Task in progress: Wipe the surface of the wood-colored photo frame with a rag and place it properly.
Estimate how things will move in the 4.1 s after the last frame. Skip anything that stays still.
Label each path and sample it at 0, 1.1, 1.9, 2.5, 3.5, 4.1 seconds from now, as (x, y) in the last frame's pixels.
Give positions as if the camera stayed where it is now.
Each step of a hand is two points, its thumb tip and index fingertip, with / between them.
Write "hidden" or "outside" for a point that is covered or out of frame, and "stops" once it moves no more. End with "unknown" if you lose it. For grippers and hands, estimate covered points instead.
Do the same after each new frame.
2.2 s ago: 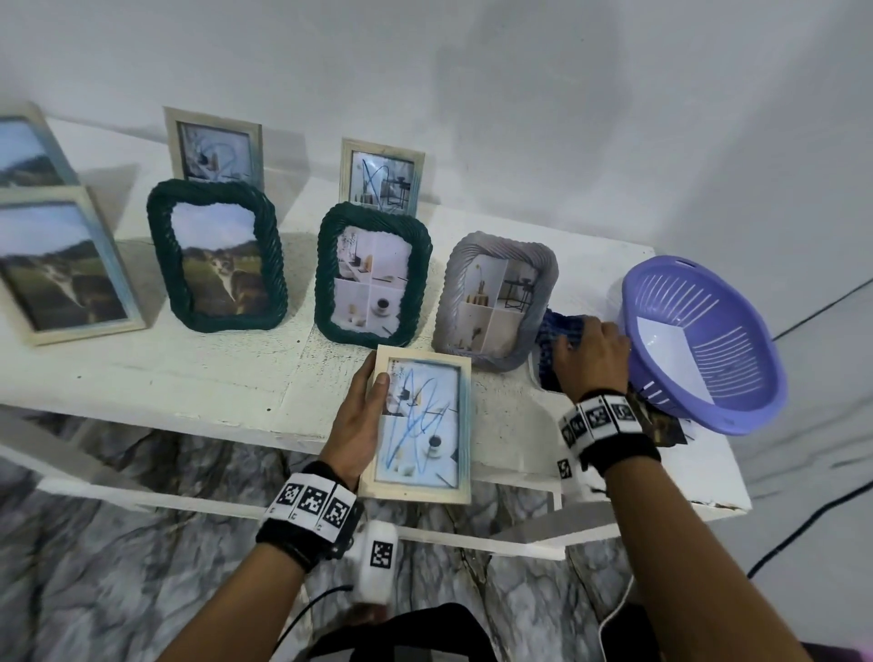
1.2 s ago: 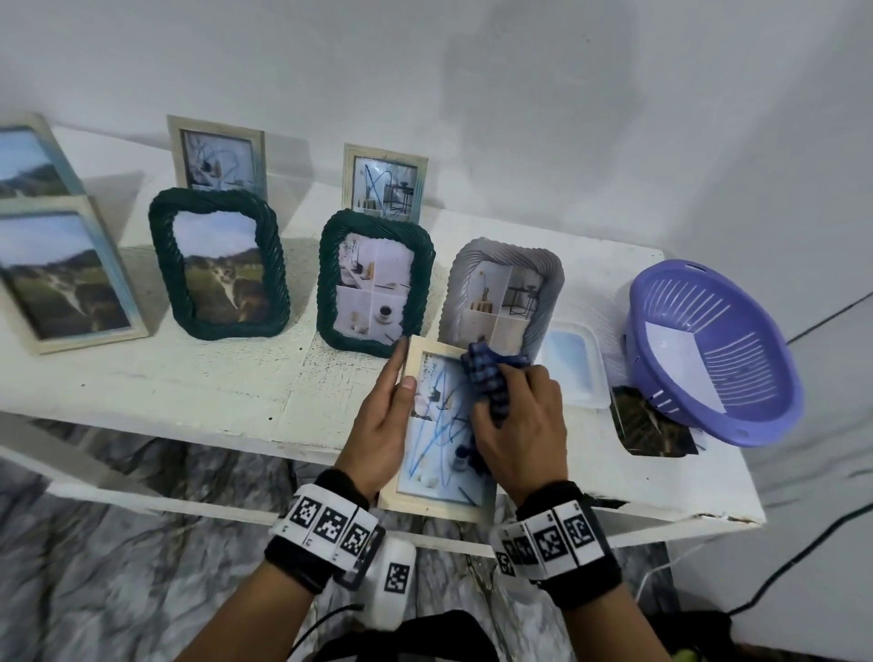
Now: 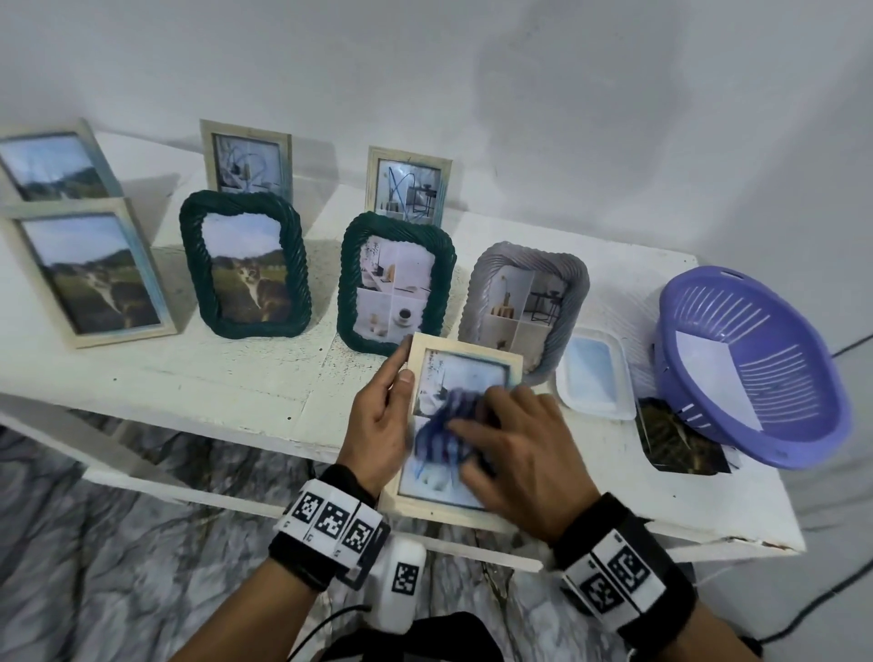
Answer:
wood-colored photo frame: (450, 430) (428, 411) (426, 419) (420, 433) (425, 431) (426, 423)
blue checkered rag: (447, 429) (444, 455) (433, 469) (430, 493) (384, 492) (393, 496)
left hand: (405, 371)/(408, 336) (383, 357)/(385, 323) (375, 364)/(377, 329) (369, 376)/(372, 341) (366, 387)/(371, 356) (368, 378)/(371, 346)
right hand: (470, 455)/(462, 428) (466, 488)/(472, 474) (454, 493)/(440, 475) (456, 525)/(435, 506) (407, 514)/(382, 497) (418, 519)/(394, 503)

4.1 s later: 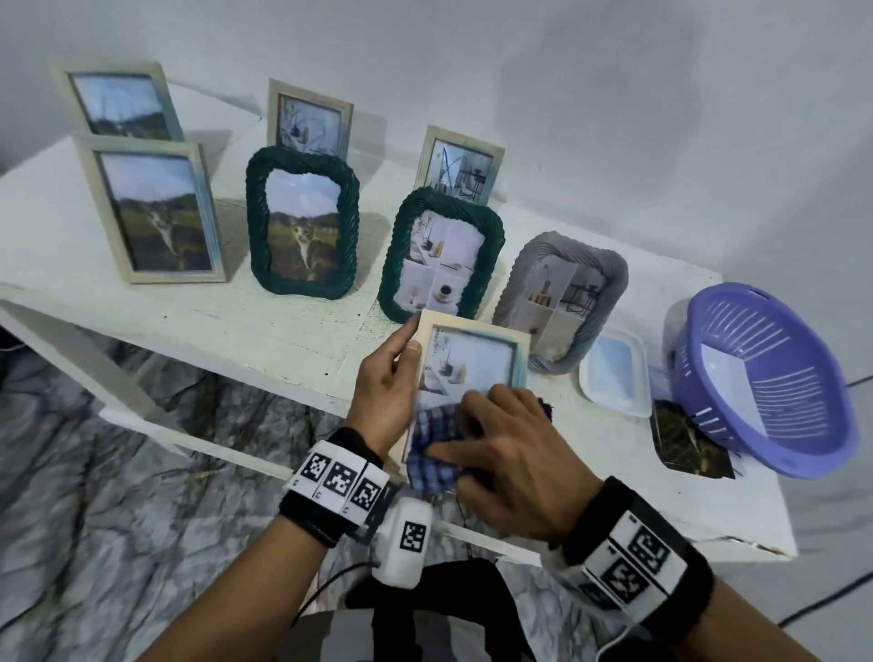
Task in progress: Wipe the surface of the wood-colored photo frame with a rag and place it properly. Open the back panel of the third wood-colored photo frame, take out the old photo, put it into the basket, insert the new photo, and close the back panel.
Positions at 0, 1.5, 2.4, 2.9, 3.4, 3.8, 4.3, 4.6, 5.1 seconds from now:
wood-colored photo frame: (462, 390) (534, 373) (609, 339) (629, 290) (822, 52) (761, 84) (655, 181) (633, 202) (612, 213)
blue checkered rag: (435, 448) (627, 358) stops
left hand: (414, 342)/(418, 313) (465, 326)/(474, 309) (599, 322)/(550, 305) (588, 290)/(527, 234) (657, 14)/(674, 33) outside/(677, 52) (654, 113)/(595, 155) (637, 131)/(583, 171) (595, 79)/(562, 105)
right hand: (457, 471)/(432, 456) (603, 375)/(592, 373) (593, 371)/(592, 347) (649, 310)/(584, 313) (841, 82)/(669, 166) (779, 69)/(679, 131) (662, 175)/(614, 196) (649, 189)/(607, 213) (685, 145)/(676, 164)

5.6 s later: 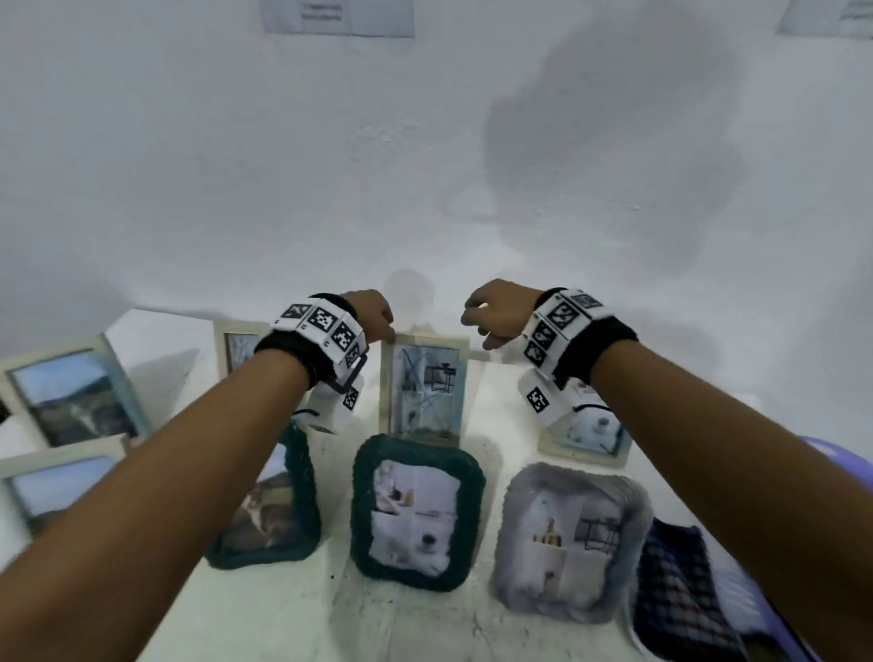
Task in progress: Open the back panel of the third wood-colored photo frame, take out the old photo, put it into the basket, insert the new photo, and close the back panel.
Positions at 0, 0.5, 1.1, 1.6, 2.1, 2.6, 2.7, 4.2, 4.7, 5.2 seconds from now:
wood-colored photo frame: (424, 388) (424, 380) (446, 410) outside outside outside outside outside outside outside
interior collage photo: (424, 388) (419, 381) (430, 425) outside hidden hidden hidden hidden hidden hidden
left hand: (394, 337)/(385, 324) (393, 329)/(382, 337) (388, 275)/(397, 295) outside/(464, 554) outside/(500, 659) outside/(434, 647) outside/(434, 649) outside outside outside
right hand: (461, 317)/(473, 326) (466, 325)/(465, 338) (530, 349)/(477, 350) outside/(550, 609) outside outside outside outside outside/(515, 606) (519, 644)/(521, 621)

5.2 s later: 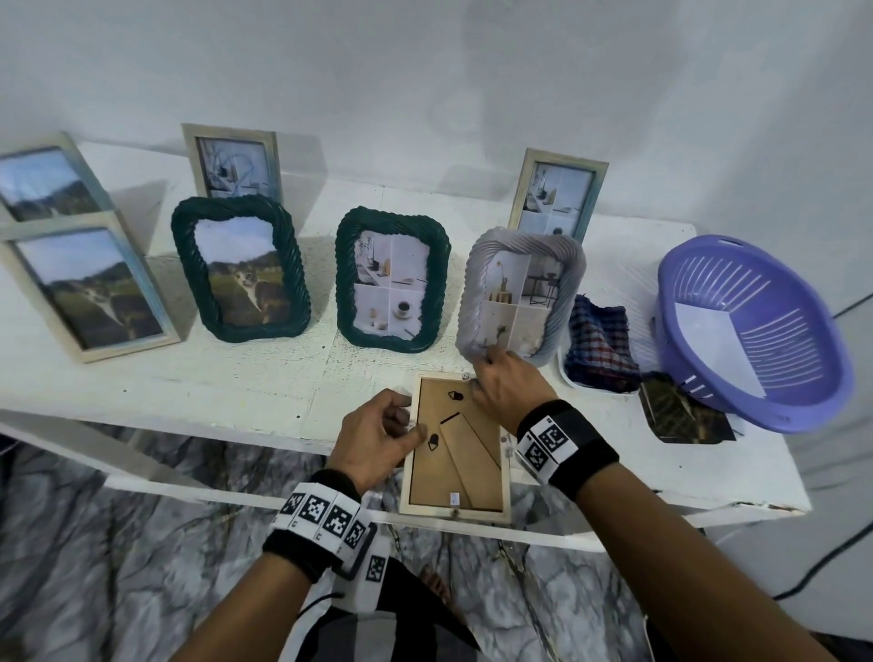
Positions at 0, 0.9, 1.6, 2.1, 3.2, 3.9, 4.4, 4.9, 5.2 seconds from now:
wood-colored photo frame: (457, 446) (456, 440) (455, 435) (454, 436) (454, 436) (454, 436) (450, 431) (447, 421) (447, 421)
brown back panel: (457, 446) (457, 446) (452, 435) (455, 431) (568, 443) stops
interior collage photo: hidden hidden hidden hidden (449, 434) (444, 425) (478, 416) (491, 415) (523, 423)
left hand: (424, 426)/(412, 406) (427, 420)/(413, 397) (426, 417)/(410, 396) (415, 413)/(411, 393) (415, 415)/(414, 396) (415, 415)/(412, 394) (431, 391)/(427, 373) (459, 402)/(448, 366) (513, 392)/(535, 400)
right hand: (476, 375)/(478, 367) (445, 529)/(477, 512) (445, 503)/(464, 485) (454, 452)/(486, 442) (420, 483)/(448, 387) (422, 471)/(464, 381) (442, 468)/(500, 366) (526, 429)/(569, 382) (555, 437)/(559, 396)

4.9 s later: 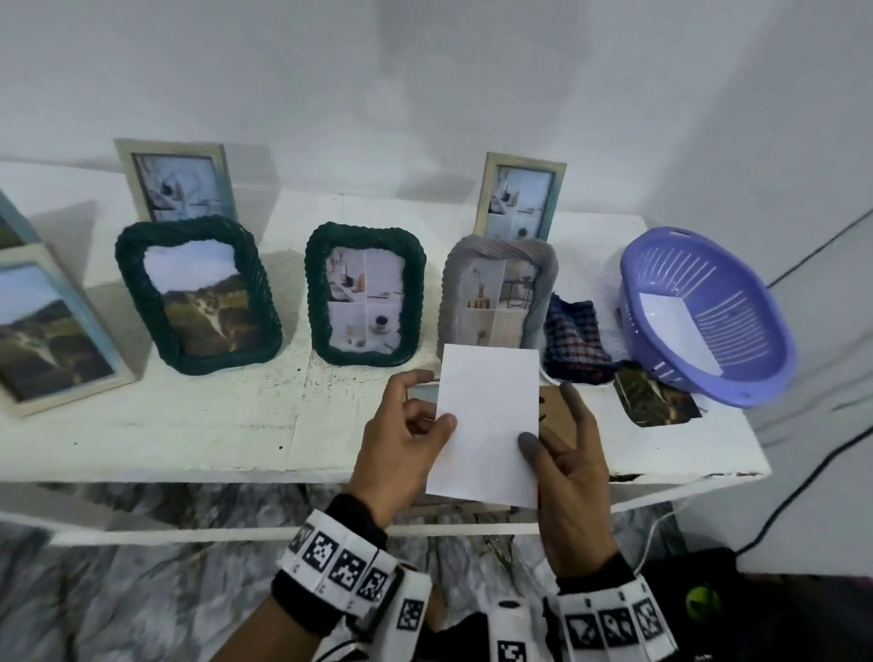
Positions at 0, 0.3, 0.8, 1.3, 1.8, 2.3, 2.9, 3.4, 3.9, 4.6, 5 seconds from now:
wood-colored photo frame: (424, 399) (424, 399) (424, 399) (424, 399) (424, 399) (424, 399) (424, 399) (424, 399) (424, 399) (448, 442) (446, 440)
interior collage photo: (486, 424) (521, 431) (621, 388) (663, 379) (660, 395) stops
purple plastic basket: (707, 315) (707, 315) (723, 316) (747, 307) (730, 317) (697, 324) (690, 323) (712, 325) (709, 317) stops
white-backed photo: (678, 332) (678, 332) (678, 332) (678, 332) (678, 332) (678, 332) (673, 334) (779, 258) (598, 357) (461, 437) (447, 441)
left hand: (453, 415)/(438, 380) (508, 401)/(530, 407) (604, 372)/(604, 374) (648, 353)/(628, 354) (636, 320)/(630, 342) (652, 325)/(631, 311) (648, 325)/(626, 312) (674, 303)/(653, 292) (532, 354)/(538, 341) (421, 432)/(403, 403) (417, 435)/(403, 405)
right hand: (522, 435)/(559, 384) (554, 441)/(553, 401) (704, 404)/(717, 372) (752, 380)/(753, 366) (738, 390)/(716, 375) (675, 290)/(668, 270) (655, 312)/(639, 262) (779, 205)/(748, 195) (629, 315)/(630, 284) (498, 424)/(495, 405) (468, 442)/(482, 418)

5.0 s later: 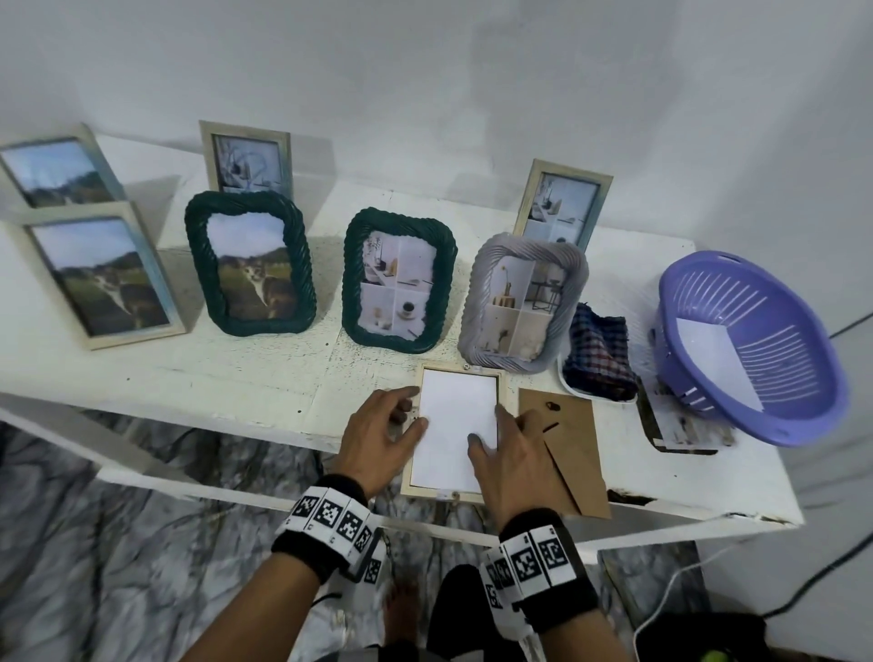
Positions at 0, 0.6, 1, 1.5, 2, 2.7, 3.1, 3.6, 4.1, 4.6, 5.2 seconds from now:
brown back panel: (563, 452) (557, 445) (531, 444) (454, 426) (455, 430) (455, 431) (455, 431) (455, 431) (453, 432) stops
left hand: (426, 419)/(418, 391) (411, 424)/(416, 397) (410, 426)/(417, 406) (411, 422)/(417, 404) (422, 428)/(417, 403) (421, 430)/(414, 403) (421, 432)/(422, 410) stops
right hand: (475, 435)/(493, 415) (551, 466)/(583, 456) (522, 459)/(554, 444) (447, 433)/(481, 420) (495, 433)/(487, 420) (492, 438)/(498, 428) (491, 433)/(493, 425) (488, 419)/(488, 402) (480, 394)/(471, 358) (482, 402)/(472, 381) (436, 477)/(450, 397)

